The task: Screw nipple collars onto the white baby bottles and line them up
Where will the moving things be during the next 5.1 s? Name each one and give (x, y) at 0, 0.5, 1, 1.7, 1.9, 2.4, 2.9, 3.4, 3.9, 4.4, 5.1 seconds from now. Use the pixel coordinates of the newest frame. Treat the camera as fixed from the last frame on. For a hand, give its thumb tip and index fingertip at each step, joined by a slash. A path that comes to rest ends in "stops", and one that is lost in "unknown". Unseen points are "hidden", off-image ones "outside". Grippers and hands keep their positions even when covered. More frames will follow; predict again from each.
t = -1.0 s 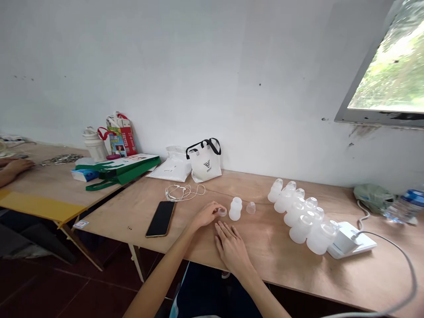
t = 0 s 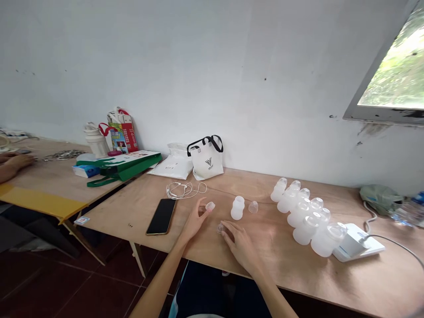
translucent screw collar ring: (210, 207) (212, 210) (213, 213) (213, 213) (213, 213) (212, 213) (213, 213) (214, 207) (236, 217) (237, 219) (241, 222)
clear silicone nipple: (220, 229) (220, 231) (220, 230) (220, 230) (220, 230) (220, 230) (222, 232) (224, 223) (247, 221) (244, 223) (241, 225)
left hand: (211, 208)/(207, 199) (213, 213)/(213, 206) (215, 216)/(216, 210) (214, 216)/(216, 210) (214, 217)/(216, 210) (214, 217)/(216, 210) (214, 216)/(216, 210) (214, 209)/(216, 204) (233, 215)/(239, 216) (240, 222)/(241, 212) (241, 226)/(246, 217)
right hand: (225, 231)/(220, 220) (222, 228)/(217, 229) (221, 228)/(217, 225) (225, 230)/(217, 231) (226, 230)/(217, 230) (220, 228)/(218, 230) (221, 229)/(218, 230) (225, 225)/(225, 224) (246, 223)/(246, 215) (248, 227)/(247, 219) (242, 225)/(245, 223)

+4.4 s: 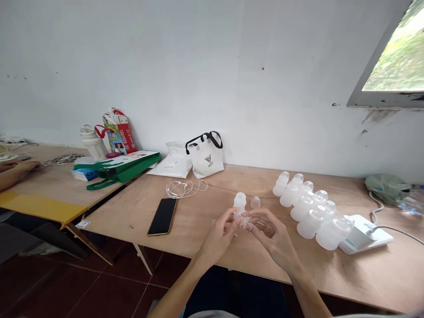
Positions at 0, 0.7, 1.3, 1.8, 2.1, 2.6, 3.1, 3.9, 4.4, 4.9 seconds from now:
translucent screw collar ring: (238, 216) (243, 220) (245, 226) (246, 230) (234, 221) (223, 197) (227, 199) (247, 222) stops
clear silicone nipple: (245, 222) (242, 223) (244, 228) (246, 232) (234, 222) (221, 195) hidden hidden (253, 218) (254, 222)
white baby bottle: (239, 204) (239, 204) (239, 204) (239, 204) (239, 204) (239, 204) (234, 206) (237, 223) (234, 221) (229, 223)
left hand: (241, 220)/(243, 210) (242, 224)/(247, 214) (242, 233)/(249, 222) (243, 235)/(251, 227) (232, 216)/(238, 217) (229, 211)/(218, 191) (237, 221)/(226, 195) (246, 228)/(239, 207) (242, 231)/(239, 214) (233, 227)/(227, 201)
right hand: (250, 225)/(249, 217) (243, 223)/(247, 221) (243, 226)/(246, 227) (243, 228)/(246, 230) (240, 228)/(237, 221) (248, 216)/(247, 203) (231, 211)/(232, 197) (246, 228)/(239, 209) (253, 223)/(248, 213) (256, 226)/(251, 220)

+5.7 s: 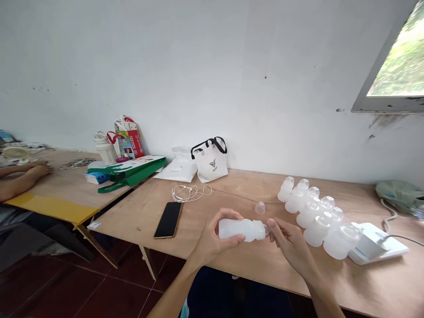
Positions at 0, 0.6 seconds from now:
left hand: (245, 237)/(239, 219) (238, 228)/(237, 227)
right hand: (267, 221)/(267, 237) (257, 229)/(264, 244)

